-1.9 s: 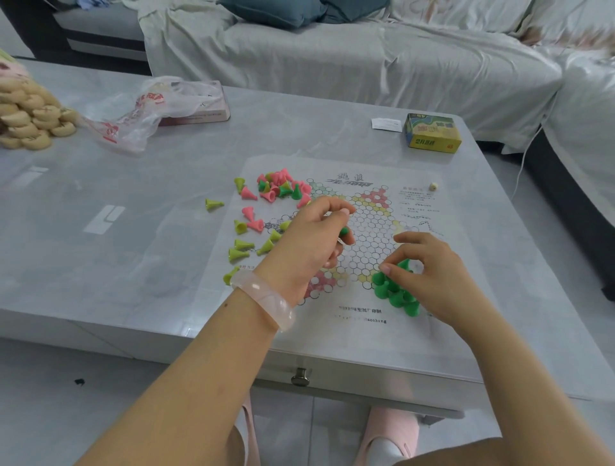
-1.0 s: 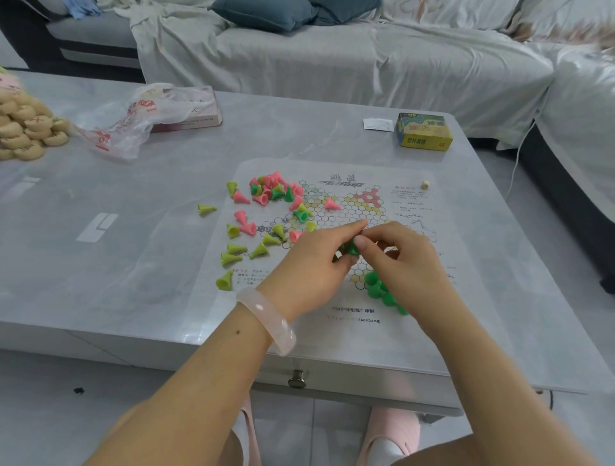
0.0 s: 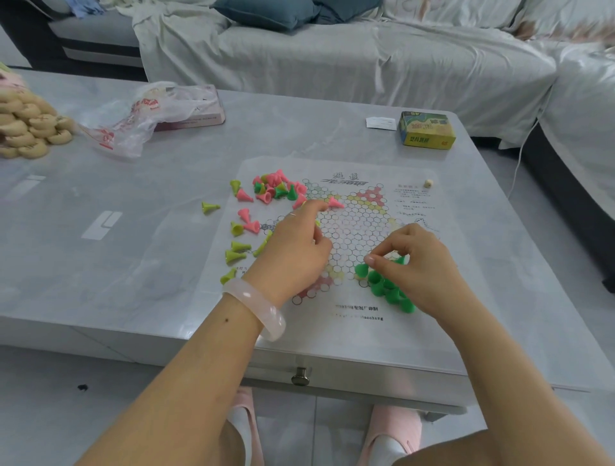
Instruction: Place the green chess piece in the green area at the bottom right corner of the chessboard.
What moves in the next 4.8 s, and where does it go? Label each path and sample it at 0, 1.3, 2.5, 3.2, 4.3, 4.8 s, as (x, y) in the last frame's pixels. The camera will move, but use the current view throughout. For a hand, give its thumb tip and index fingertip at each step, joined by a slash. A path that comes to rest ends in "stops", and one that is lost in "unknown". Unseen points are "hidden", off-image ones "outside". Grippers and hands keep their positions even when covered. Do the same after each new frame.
green cone piece: hidden (341, 245) (381, 227) (434, 223) (397, 251) (398, 251)
green cone piece: (281, 191) (281, 191) hidden (290, 220) (280, 220) (278, 218)
yellow-green cone piece: hidden hidden hidden (317, 198) (296, 201) (292, 199)
left hand: (324, 232)/(339, 195) (351, 255)/(362, 210) (286, 190)/(295, 185) (309, 191)/(313, 194) (289, 198)/(301, 194) (284, 196)/(298, 191)
right hand: (362, 254)/(368, 260) (349, 252)/(340, 247) (382, 222)/(378, 223) (435, 224)/(438, 217) (405, 236)/(397, 240) (406, 234)/(398, 245)

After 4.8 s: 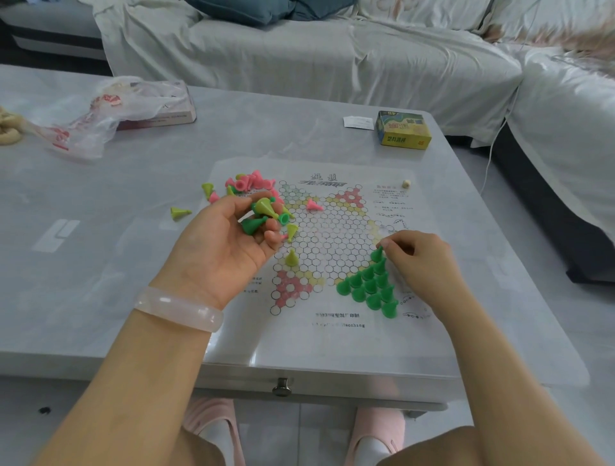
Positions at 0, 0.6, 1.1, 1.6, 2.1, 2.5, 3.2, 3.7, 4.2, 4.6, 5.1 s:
green cone piece: hidden (287, 211) (305, 229) (325, 232) (374, 217) (376, 218) (368, 253) (364, 260) (365, 261) hidden hidden
green cone piece: (253, 225) (275, 232) (292, 250) hidden hidden hidden hidden hidden hidden (268, 237) (299, 248)
yellow-green cone piece: (264, 207) (298, 216) (342, 305) (342, 305) (351, 320) hidden hidden (242, 277) stops
left hand: (258, 201)/(272, 197) (283, 209)/(308, 203) (304, 230)/(318, 221) (322, 236)/(324, 229) (374, 310)/(353, 287) (281, 231)/(263, 239) (265, 248)/(247, 253) (254, 238)/(244, 254) (254, 237)/(245, 252) (261, 219)/(284, 207) (294, 224)/(313, 212)
right hand: (385, 236)/(378, 248) (388, 218)/(376, 219) (320, 227)/(309, 221) (332, 226)/(321, 222) (386, 213)/(381, 206) (393, 216)/(384, 210) (368, 235)/(366, 239) (364, 245)/(362, 247) (366, 248)/(363, 249) (328, 225)/(318, 221) (305, 242)/(299, 240)

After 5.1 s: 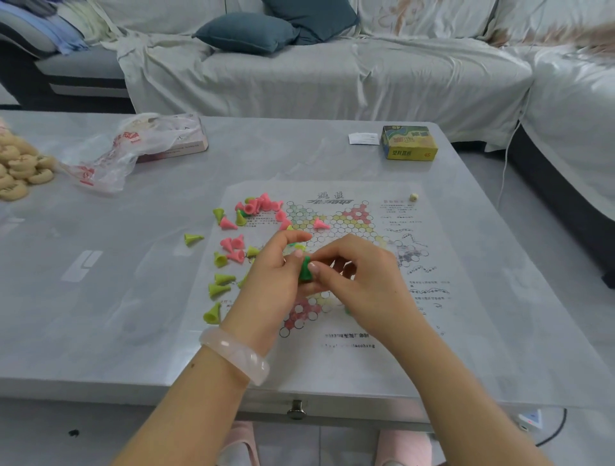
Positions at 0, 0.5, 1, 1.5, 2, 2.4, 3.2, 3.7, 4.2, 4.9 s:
green cone piece: (305, 270) (355, 234) (358, 233) (360, 233) (393, 229) (368, 237) (362, 284) (361, 287) (361, 286) hidden
green cone piece: (290, 238) (290, 238) (290, 238) (292, 239) (285, 218) (278, 236) (272, 236) (271, 236) (270, 237) (309, 267)
left hand: (299, 246)/(317, 234) (250, 201)/(257, 200) (246, 198)/(246, 200) (291, 239)/(298, 232) (280, 209)/(291, 224) (279, 225)/(292, 238) (275, 229)/(281, 233) (272, 229)/(278, 235) (273, 230)/(281, 235) (312, 246)/(314, 269)
right hand: (309, 264)/(303, 263) (359, 227)/(358, 227) (363, 222)/(362, 224) (367, 222)/(364, 221) (398, 223)/(397, 217) (379, 239)/(372, 228) (360, 270)/(361, 273) (362, 274)/(359, 275) (363, 264)/(354, 264) (314, 262)/(311, 261)

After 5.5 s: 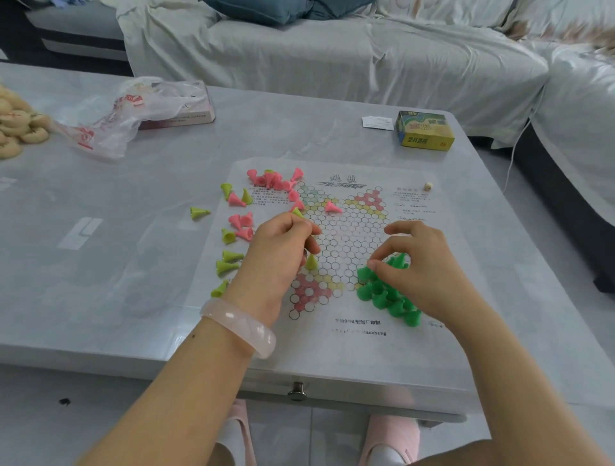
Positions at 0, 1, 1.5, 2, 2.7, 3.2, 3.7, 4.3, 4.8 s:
green cone piece: hidden hidden (322, 245) (331, 260) (346, 266) (345, 253) (352, 284) stops
left hand: (306, 225)/(323, 233) (302, 224)/(320, 230) (313, 228)/(334, 227) (344, 229)/(333, 222) (366, 247)/(338, 187) (349, 218)/(330, 190) (292, 201)/(305, 195) stops
right hand: (369, 260)/(367, 263) (362, 267)/(362, 269) (346, 248)/(342, 237) (334, 249)/(330, 238) (351, 228)/(332, 238) (352, 231)/(351, 247) (345, 268)/(354, 275) stops

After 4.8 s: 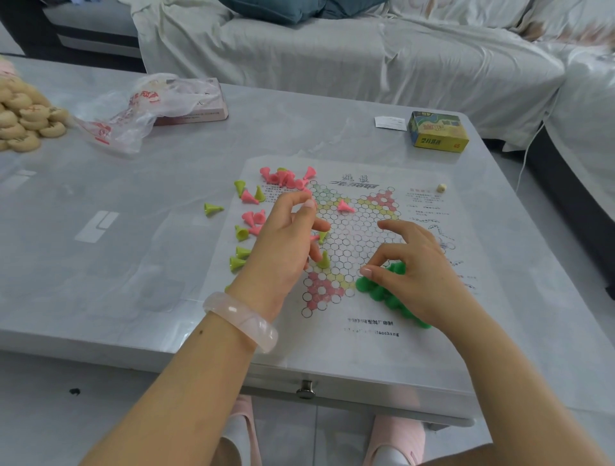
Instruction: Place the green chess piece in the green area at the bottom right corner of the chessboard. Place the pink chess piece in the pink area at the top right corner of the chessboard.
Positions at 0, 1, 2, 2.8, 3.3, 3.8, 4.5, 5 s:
pink cone piece: hidden hidden (309, 238) (303, 238) (219, 209) (224, 212) hidden hidden
left hand: (310, 198)/(321, 190) (310, 198)/(321, 189) (261, 193)/(281, 189) (186, 186)/(204, 175) (225, 180)/(246, 168) (219, 184)/(230, 172) (294, 205)/(304, 192) (348, 192)/(388, 197)
right hand: (361, 268)/(366, 274) (361, 268)/(360, 274) (481, 211)/(465, 196) (302, 223)/(285, 208) (208, 182)/(196, 174) (293, 182)/(294, 175) (268, 216)/(268, 217) (343, 213)/(345, 208)

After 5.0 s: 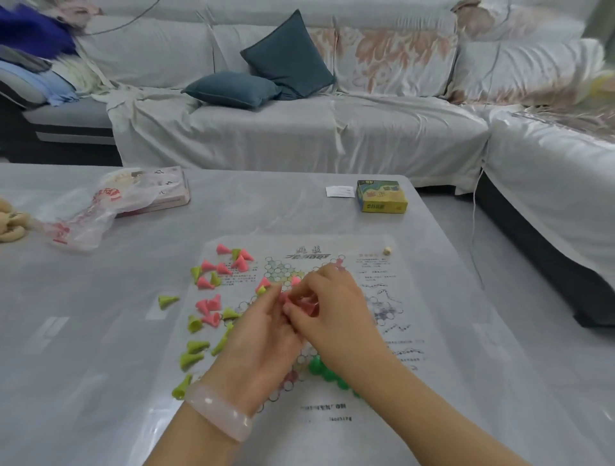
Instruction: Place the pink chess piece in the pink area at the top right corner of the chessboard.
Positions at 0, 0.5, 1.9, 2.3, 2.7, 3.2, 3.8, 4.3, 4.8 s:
pink cone piece: (306, 305) (382, 249) (342, 254) stops
pink cone piece: hidden (298, 310) (294, 352) (312, 290) (366, 260) (347, 265) (344, 263) stops
pink cone piece: hidden (288, 281) (255, 276) (247, 280) (254, 281) (268, 281) (273, 277) (310, 277) (375, 259)
left hand: (286, 280)/(317, 285) (291, 271)/(300, 261) (258, 269)/(259, 257) (249, 272)/(251, 256) (254, 273)/(257, 258) (269, 271)/(274, 257) (275, 265)/(277, 260) (314, 272)/(307, 264) (296, 278)/(309, 274)
right hand: (282, 300)/(285, 294) (377, 245)/(381, 244) (282, 346)/(274, 333) (308, 287)/(299, 282) (360, 257)/(363, 255) (349, 262)/(347, 259) (349, 260)/(348, 257) (314, 271)/(308, 265) (372, 256)/(373, 255)

